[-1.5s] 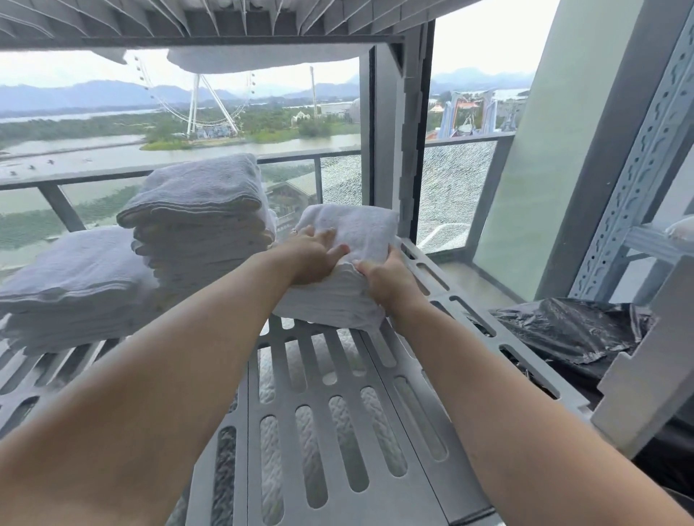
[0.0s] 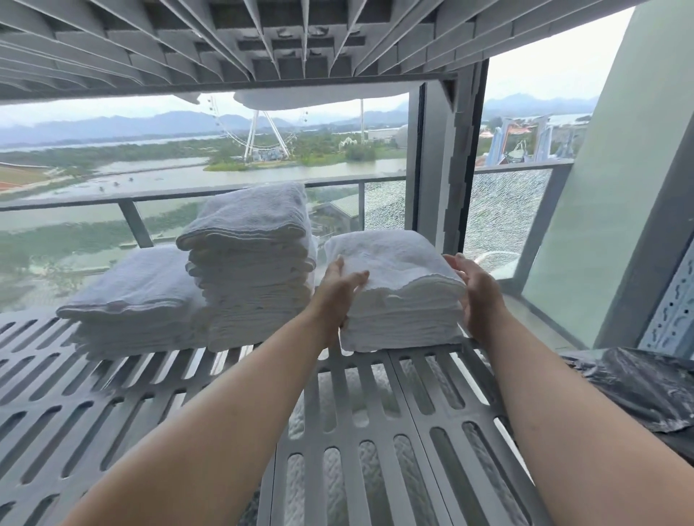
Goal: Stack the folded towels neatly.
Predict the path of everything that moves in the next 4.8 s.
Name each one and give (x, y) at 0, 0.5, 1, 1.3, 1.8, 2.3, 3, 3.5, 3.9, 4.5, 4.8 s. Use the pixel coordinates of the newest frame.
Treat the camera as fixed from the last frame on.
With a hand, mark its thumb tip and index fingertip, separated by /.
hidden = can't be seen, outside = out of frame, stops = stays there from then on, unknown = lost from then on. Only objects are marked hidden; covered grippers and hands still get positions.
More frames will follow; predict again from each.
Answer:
short stack of white towels: (396, 290) (391, 290) (395, 288) (394, 286) (388, 282) (393, 280) (406, 277) (408, 277) (408, 278) (415, 278) (415, 278)
left hand: (366, 272)/(342, 257) (365, 267)/(345, 249) (359, 273)/(357, 244) (360, 266)/(351, 250) (331, 253)/(346, 251) (340, 256)/(361, 255) (360, 255)/(393, 260) (360, 255)/(385, 262) (359, 266)/(375, 266) (167, 286)/(172, 289) (202, 298)/(204, 294)
right hand: (455, 260)/(439, 261) (414, 263)/(407, 266) (418, 256)/(417, 241) (418, 268)/(402, 245) (364, 270)/(368, 262) (364, 285)/(374, 279) (381, 280)/(385, 272) (384, 280)/(387, 276) (382, 278)/(382, 277) (304, 291)/(311, 274) (290, 302)/(298, 308)

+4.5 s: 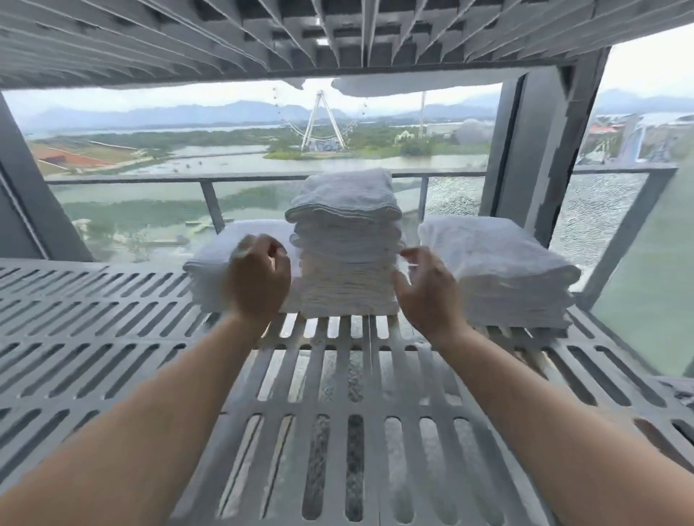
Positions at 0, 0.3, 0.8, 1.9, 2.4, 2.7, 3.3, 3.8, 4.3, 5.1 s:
tall stack of white towels: (346, 244) (348, 246) (351, 245) (358, 249) (355, 249) (356, 247) (367, 247) stops
left hand: (277, 252)/(278, 256) (299, 268)/(297, 266) (303, 270)/(302, 277) (310, 284)/(308, 288) (324, 269)/(305, 241) (316, 246)/(316, 249) (325, 246)/(326, 249) (324, 244)/(325, 245) (340, 295)/(328, 259) (348, 278)/(335, 262)
right hand: (397, 271)/(403, 256) (379, 280)/(384, 288) (388, 281)/(389, 289) (409, 279)/(409, 282) (404, 257)/(404, 242) (418, 233)/(405, 232) (424, 246)/(406, 258) (429, 243)/(414, 254) (378, 293)/(405, 264) (409, 289)/(405, 272)

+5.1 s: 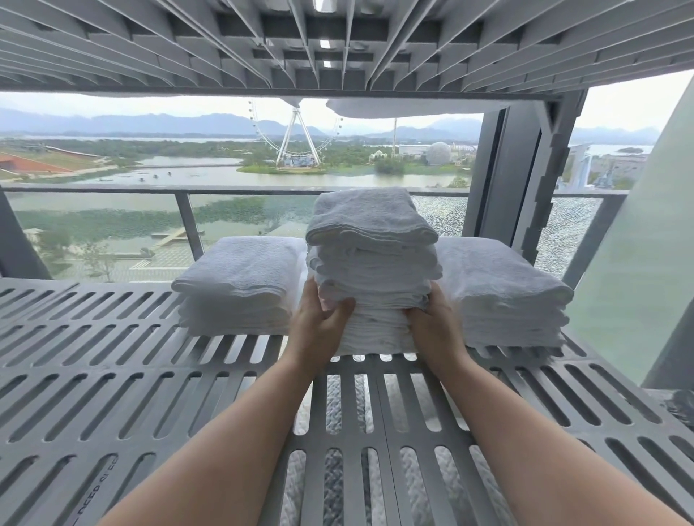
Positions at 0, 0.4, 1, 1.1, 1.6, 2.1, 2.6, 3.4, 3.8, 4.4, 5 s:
tall stack of white towels: (372, 271) (371, 273) (376, 276) (375, 276) (374, 280) (377, 280) (373, 275) (383, 272) (375, 269) (393, 267) (393, 267)
left hand: (353, 299)/(338, 282) (319, 266)/(316, 258) (313, 232)/(343, 245) (307, 218)/(345, 235) (310, 210)/(350, 227) (323, 217)/(355, 233) (318, 235)/(358, 253) (317, 231)/(350, 248) (363, 344)/(343, 290) (276, 273)/(280, 278) (212, 270)/(230, 279)
right hand: (411, 310)/(407, 293) (415, 304)/(406, 292) (434, 246)/(409, 259) (445, 226)/(421, 231) (336, 204)/(342, 203) (345, 198)/(351, 193) (422, 228)/(397, 244) (443, 216)/(432, 220) (380, 253)/(386, 225) (306, 268)/(306, 234) (276, 273)/(283, 278)

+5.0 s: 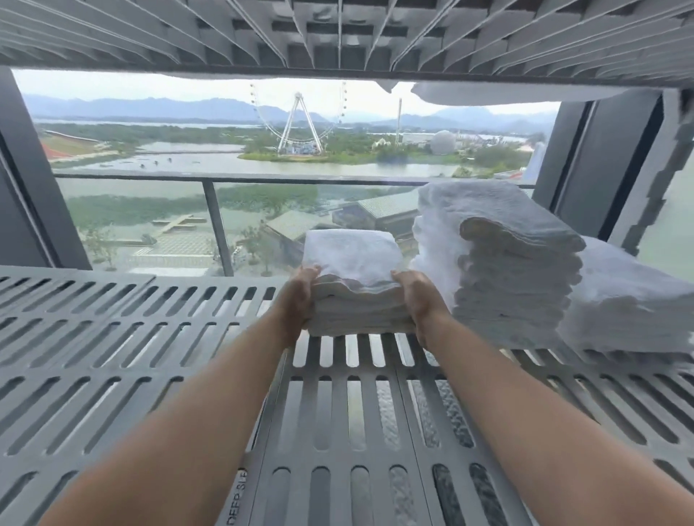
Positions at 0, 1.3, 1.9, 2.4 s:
short stack of white towels: (355, 282) (371, 285) (379, 283) (376, 283)
left hand: (317, 266)/(330, 276) (327, 244)/(335, 249) (338, 254)/(342, 245) (343, 253)/(334, 245)
right hand: (391, 271)/(388, 276) (331, 309)/(356, 279) (335, 310)/(360, 276) (350, 308)/(363, 280)

